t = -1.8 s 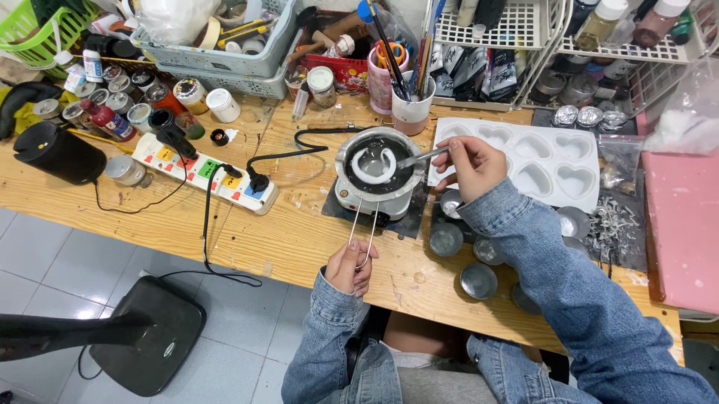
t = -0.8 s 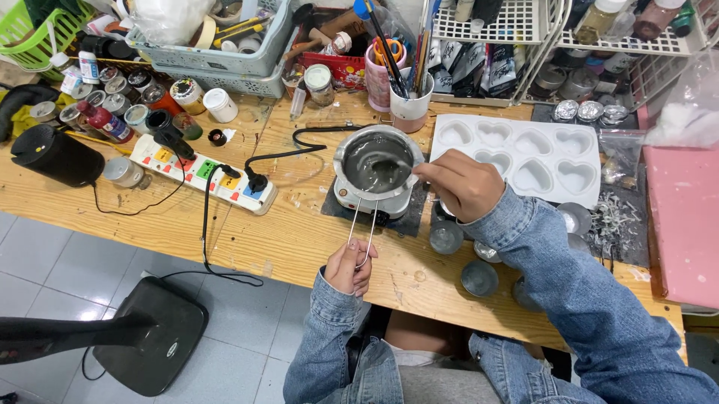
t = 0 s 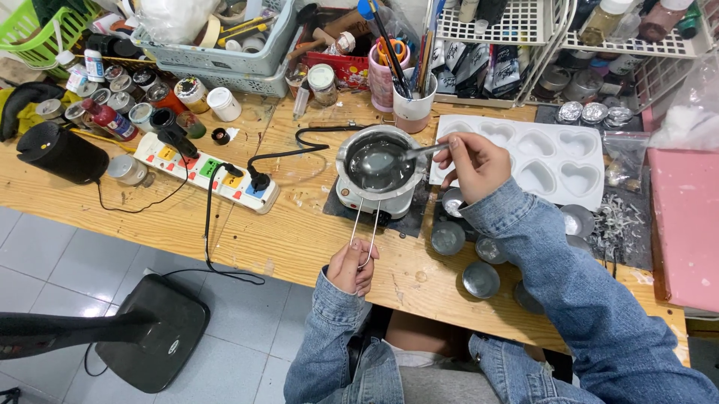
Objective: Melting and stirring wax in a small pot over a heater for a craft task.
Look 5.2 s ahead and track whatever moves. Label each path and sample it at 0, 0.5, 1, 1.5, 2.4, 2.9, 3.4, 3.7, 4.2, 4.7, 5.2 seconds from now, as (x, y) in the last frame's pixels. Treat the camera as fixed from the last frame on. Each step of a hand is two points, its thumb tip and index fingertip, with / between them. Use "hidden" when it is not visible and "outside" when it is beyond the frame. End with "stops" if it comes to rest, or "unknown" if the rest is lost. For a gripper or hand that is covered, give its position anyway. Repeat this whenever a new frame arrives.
metal spoon: (418, 153) (415, 162) (389, 156) (381, 146) (384, 129) (411, 147) (391, 159) (409, 138) (383, 120) (353, 150) (402, 139)
left hand: (354, 240)/(374, 257) (354, 239)/(372, 258) (345, 232)/(371, 234) (330, 223)/(350, 221) (329, 223)/(351, 223) (328, 223)/(350, 224) (339, 227)/(360, 224) (345, 231)/(358, 215) (343, 234)/(354, 214) (323, 223)/(340, 210) (326, 224)/(345, 213)
right hand: (454, 142)/(440, 142) (435, 166)/(429, 158) (404, 153)/(397, 147) (413, 147)/(391, 143) (406, 129)/(393, 122) (423, 133)/(409, 127) (398, 144)/(392, 143) (409, 109)/(417, 113) (378, 87)/(392, 96) (362, 136)/(355, 133) (408, 131)/(409, 126)

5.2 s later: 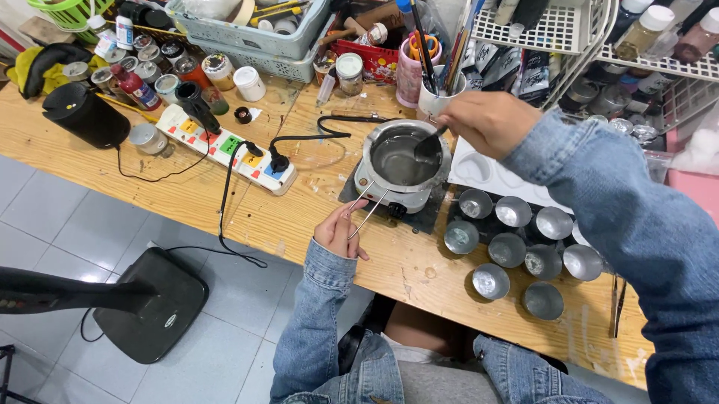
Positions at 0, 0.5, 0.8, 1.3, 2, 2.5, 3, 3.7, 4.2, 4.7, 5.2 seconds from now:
metal spoon: (437, 134) (422, 158) (440, 130) (417, 116) (398, 159) (431, 139) (433, 151) (434, 156) (443, 155) (439, 155) (446, 139)
left hand: (347, 211)/(366, 203) (360, 218)/(377, 207) (349, 209)/(364, 201) (323, 162)/(329, 161) (320, 160)/(326, 159) (321, 177)/(329, 180) (367, 227)/(384, 228) (402, 241)/(418, 237) (404, 242)/(419, 238) stops
right hand: (445, 127)/(445, 121) (436, 142)/(435, 144) (453, 121)/(456, 118) (431, 106)/(428, 101) (419, 158)/(396, 163) (458, 145)/(449, 138) (456, 137)/(446, 137) (449, 159)/(450, 152) (464, 137)/(453, 145) (473, 132)/(459, 142) (495, 114)/(480, 125)

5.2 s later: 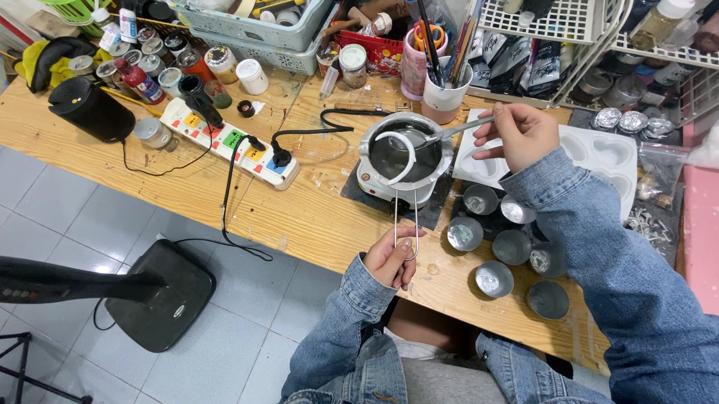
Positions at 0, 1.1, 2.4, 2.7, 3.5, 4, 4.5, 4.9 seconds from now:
metal spoon: (447, 134) (450, 151) (445, 142) (445, 150) (447, 152) (445, 150) (446, 138) (435, 147)
right hand: (498, 107)/(483, 119) (475, 134)/(464, 140) (494, 118)/(477, 127) (487, 126)/(472, 134) (461, 156)/(460, 148) (469, 135)/(452, 141) (496, 125)/(477, 127) (455, 158)/(446, 147)

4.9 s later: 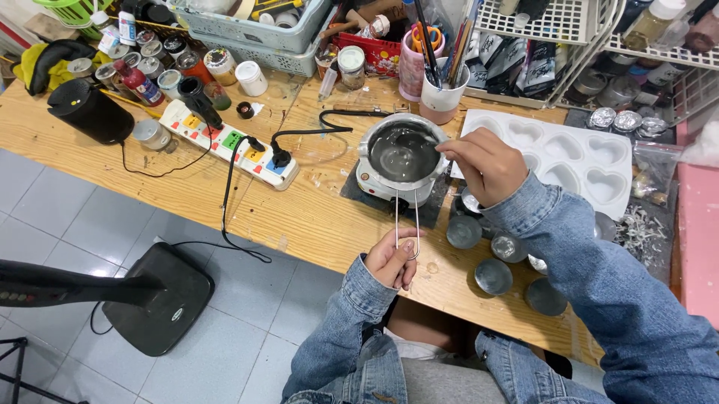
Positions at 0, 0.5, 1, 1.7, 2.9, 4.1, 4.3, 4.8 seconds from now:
metal spoon: (431, 145) (442, 146) (423, 158) (442, 150) (426, 155) (440, 140) (439, 147) (444, 152)
right hand: (451, 156)/(442, 145) (475, 130)/(459, 134) (440, 163)/(430, 155) (465, 133)/(449, 141) (447, 165)/(438, 157) (487, 125)/(470, 127) (472, 145)/(456, 142) (462, 144)/(453, 144)

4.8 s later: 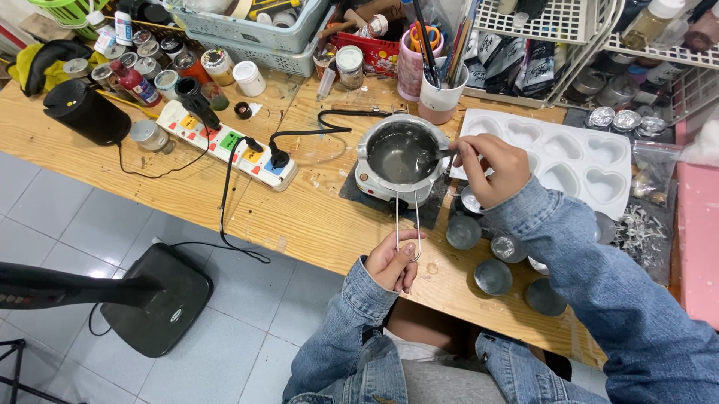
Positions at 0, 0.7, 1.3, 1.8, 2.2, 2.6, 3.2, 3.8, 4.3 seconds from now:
metal spoon: (445, 154) (445, 134) (438, 153) (440, 137) (434, 140) (436, 155) (437, 138) (432, 143) (436, 156)
right hand: (463, 146)/(454, 146) (491, 126)/(474, 126) (464, 141)/(446, 145) (492, 124)/(473, 125) (454, 144)/(443, 137) (469, 137)/(452, 143) (476, 139)/(461, 136) (454, 159)/(446, 149) (467, 143)/(451, 146)

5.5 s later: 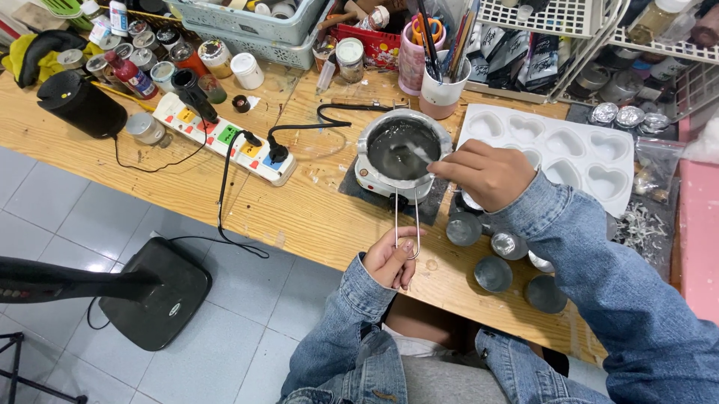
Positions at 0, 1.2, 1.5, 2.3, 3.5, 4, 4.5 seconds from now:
metal spoon: (421, 155) (437, 130) (433, 131) (440, 135) (451, 134) (456, 132) (457, 132)
left hand: (408, 241)/(423, 235) (393, 233)/(414, 227) (393, 233)/(413, 227) (370, 226)/(389, 221) (339, 213)/(376, 211) (405, 215)/(388, 195) (406, 211)/(385, 203)
right hand: (455, 179)/(433, 165) (485, 114)/(467, 118) (462, 132)/(449, 129) (475, 142)/(463, 135) (493, 138)/(479, 133) (500, 137)/(487, 133) (500, 137)/(486, 133)

